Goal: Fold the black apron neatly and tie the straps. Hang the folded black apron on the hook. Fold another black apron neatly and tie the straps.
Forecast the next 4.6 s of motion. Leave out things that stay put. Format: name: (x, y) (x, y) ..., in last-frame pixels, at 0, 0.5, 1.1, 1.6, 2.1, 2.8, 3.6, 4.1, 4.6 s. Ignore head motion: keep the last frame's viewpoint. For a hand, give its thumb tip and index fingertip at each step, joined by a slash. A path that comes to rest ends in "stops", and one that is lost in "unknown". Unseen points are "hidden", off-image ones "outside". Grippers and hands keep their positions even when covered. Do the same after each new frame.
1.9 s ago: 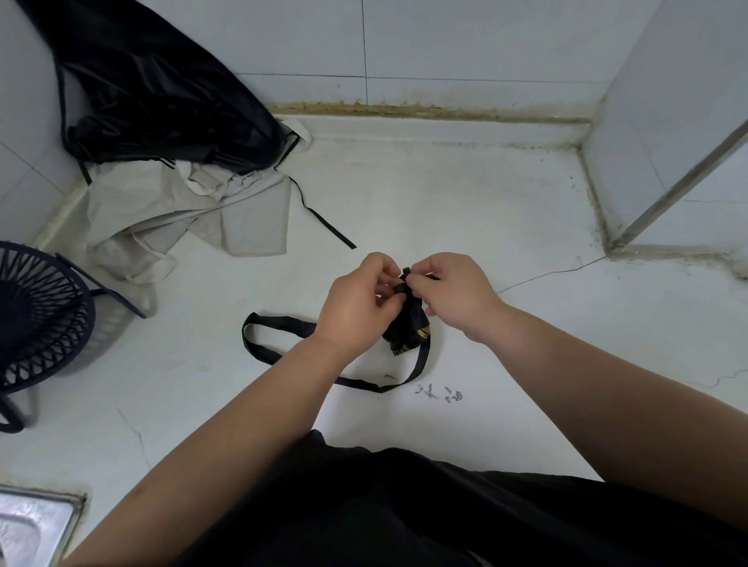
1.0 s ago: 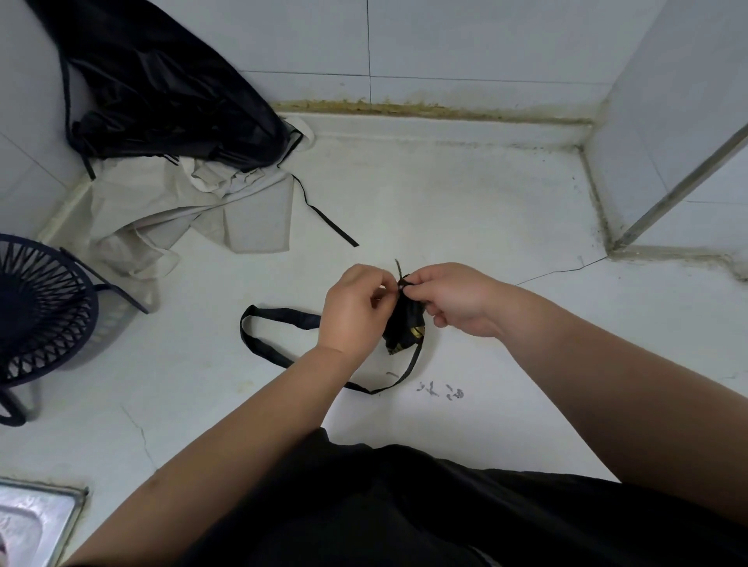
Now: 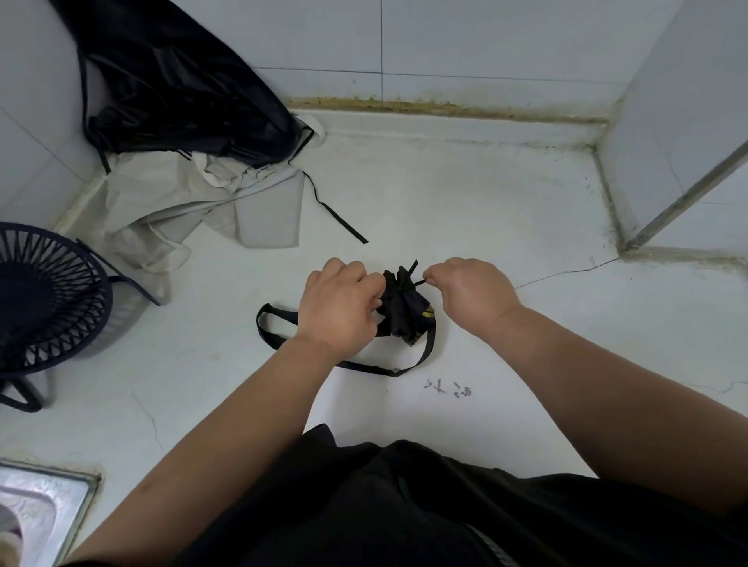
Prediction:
small rolled black apron with yellow print: (404, 310) (402, 300) (450, 293) (499, 351) (621, 417) outside hidden hidden hidden
left hand: (365, 296)/(367, 300) (412, 308)/(389, 296) (481, 314)/(402, 266) (591, 250)/(611, 265) outside unknown
right hand: (445, 275)/(423, 271) (412, 277)/(408, 282) (561, 269)/(548, 260) outside outside unknown

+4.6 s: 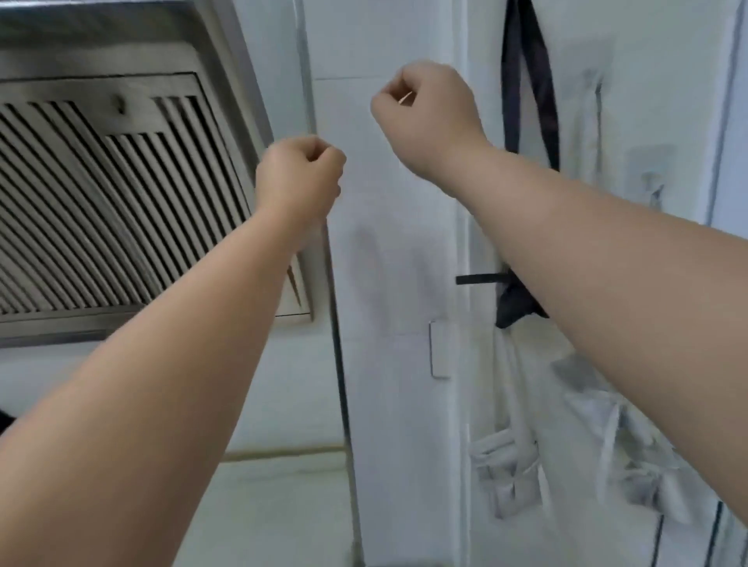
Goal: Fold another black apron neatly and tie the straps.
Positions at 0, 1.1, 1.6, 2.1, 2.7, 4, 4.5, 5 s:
left hand: (328, 157)/(340, 168) outside outside outside outside outside/(30, 529) outside outside
right hand: (380, 94)/(377, 110) (17, 466)/(14, 472) (16, 502)/(23, 499) outside/(22, 428) (78, 447)/(79, 426) outside outside outside

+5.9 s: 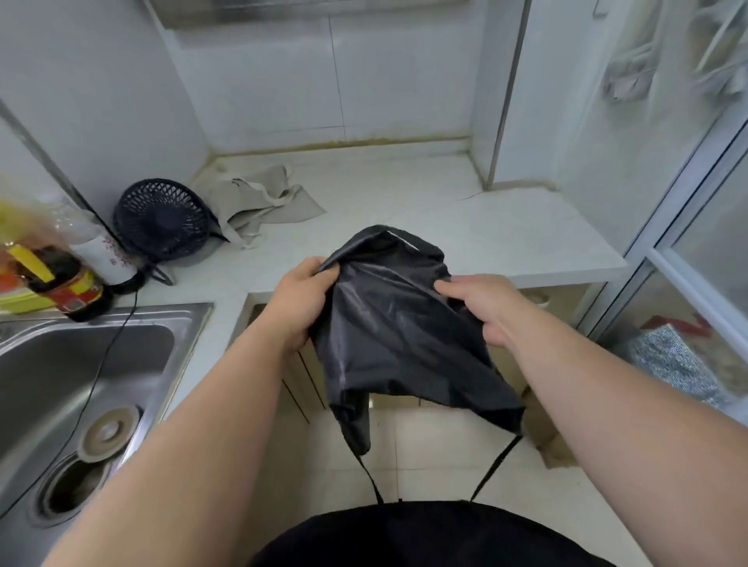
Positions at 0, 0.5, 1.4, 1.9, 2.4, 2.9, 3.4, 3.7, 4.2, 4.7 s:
large glossy black apron: (397, 327) (368, 305) (366, 323) (357, 298) (359, 258) (397, 193) (400, 156) (393, 168) (391, 204) (383, 215)
left hand: (341, 264)/(347, 272) (293, 259)/(286, 255) (309, 270)/(303, 245) (252, 208)/(271, 210) (265, 151)/(270, 127) (330, 90)/(315, 69) (349, 74)/(337, 60) (343, 97)/(324, 92) (352, 184)/(345, 185) (331, 191)/(322, 192)
right hand: (428, 288)/(429, 289) (433, 257)/(436, 246) (413, 240)/(411, 226) (441, 177)/(438, 188) (444, 138)/(429, 140) (456, 60)/(448, 62) (434, 45)/(430, 45) (415, 84)/(418, 79) (369, 175)/(383, 178) (373, 182)/(378, 188)

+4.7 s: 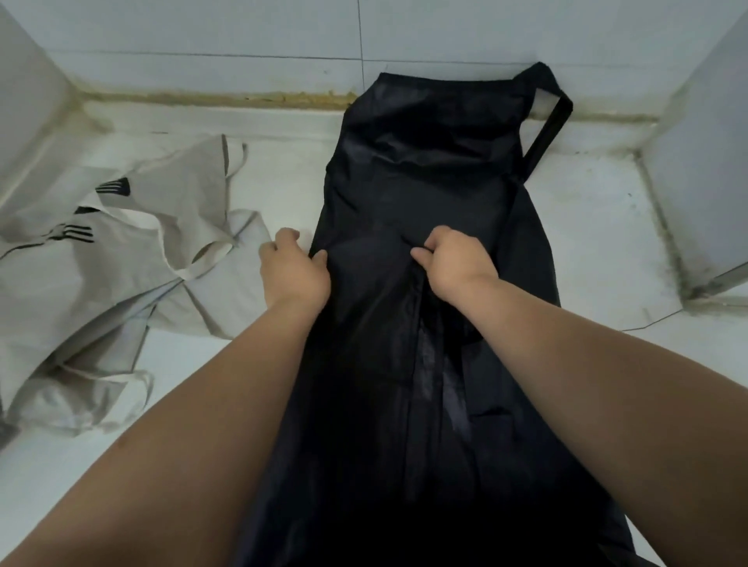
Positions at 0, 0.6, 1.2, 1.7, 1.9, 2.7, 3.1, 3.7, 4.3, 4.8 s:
large glossy black apron: (427, 321) (436, 362) (417, 482) (419, 543) (420, 523) (418, 524) (411, 542) (459, 478) (450, 364) (462, 355)
left hand: (318, 247)/(299, 237) (273, 385)/(286, 361) outside/(237, 546) outside outside outside outside (406, 492)/(404, 456) (495, 310)/(493, 321) (478, 297)/(459, 246)
right hand: (417, 241)/(426, 246) (392, 374)/(410, 382) outside/(411, 554) outside outside outside outside (570, 433)/(584, 478) (530, 309)/(547, 271) (565, 330)/(545, 289)

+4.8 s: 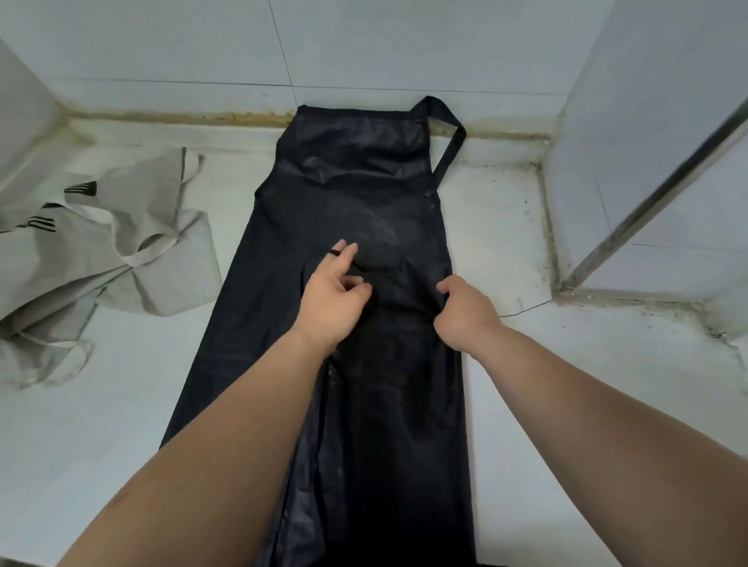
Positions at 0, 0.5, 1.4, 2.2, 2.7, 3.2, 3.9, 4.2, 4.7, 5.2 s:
large glossy black apron: (356, 333) (346, 324) (322, 370) (310, 374) (334, 314) (337, 309) (345, 316) (341, 322) (312, 371) (290, 387)
left hand: (367, 282)/(355, 239) (315, 276)/(314, 250) (295, 412)/(305, 372) (223, 314)/(225, 299) (286, 311)/(297, 283) (314, 307)/(303, 276) (316, 305)/(298, 262) (316, 312)/(296, 263) (288, 452)/(278, 396) (271, 493)/(277, 425)
right hand: (447, 314)/(440, 280) (360, 315)/(381, 265) (307, 410)/(352, 382) (252, 373)/(262, 354) (330, 262)/(347, 251) (328, 251)/(318, 251) (419, 234)/(442, 213) (355, 326)/(373, 282) (308, 447)/(348, 448) (286, 450)/(295, 465)

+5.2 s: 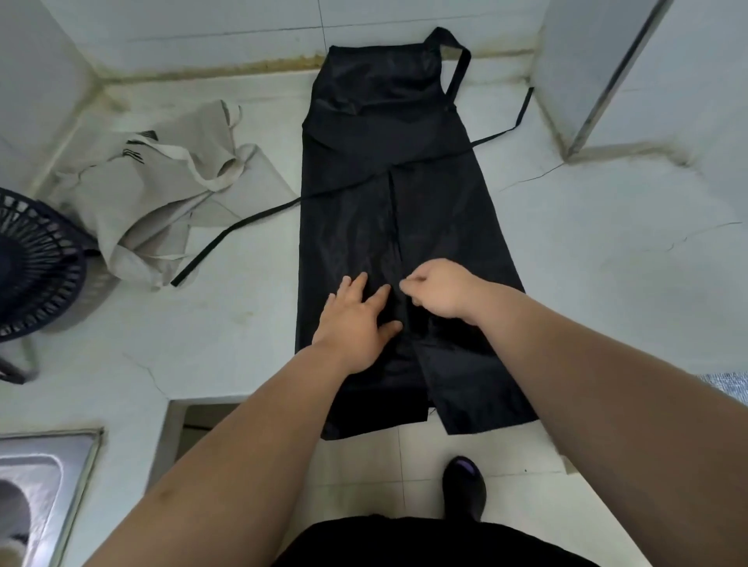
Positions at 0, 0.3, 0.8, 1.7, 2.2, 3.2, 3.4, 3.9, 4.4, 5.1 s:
large glossy black apron: (397, 234) (396, 230) (401, 228) (440, 259) (446, 265) (439, 261) (433, 259) (431, 256) (393, 240) (379, 241)
left hand: (397, 318)/(384, 279) (431, 330)/(426, 300) (412, 327)/(422, 302) (501, 412)/(485, 418) (515, 401)/(470, 431) (516, 436)/(508, 441) (502, 420)/(493, 434) (417, 392)/(390, 358) (360, 339)/(341, 305) (308, 334)/(279, 298)
right hand: (407, 277)/(410, 296) (465, 294)/(448, 267) (509, 335)/(511, 331) (486, 347)/(490, 361) (481, 358)/(492, 371) (503, 347)/(490, 342) (500, 348)/(490, 336) (454, 390)/(451, 320) (414, 320)/(438, 275) (437, 324)/(463, 279)

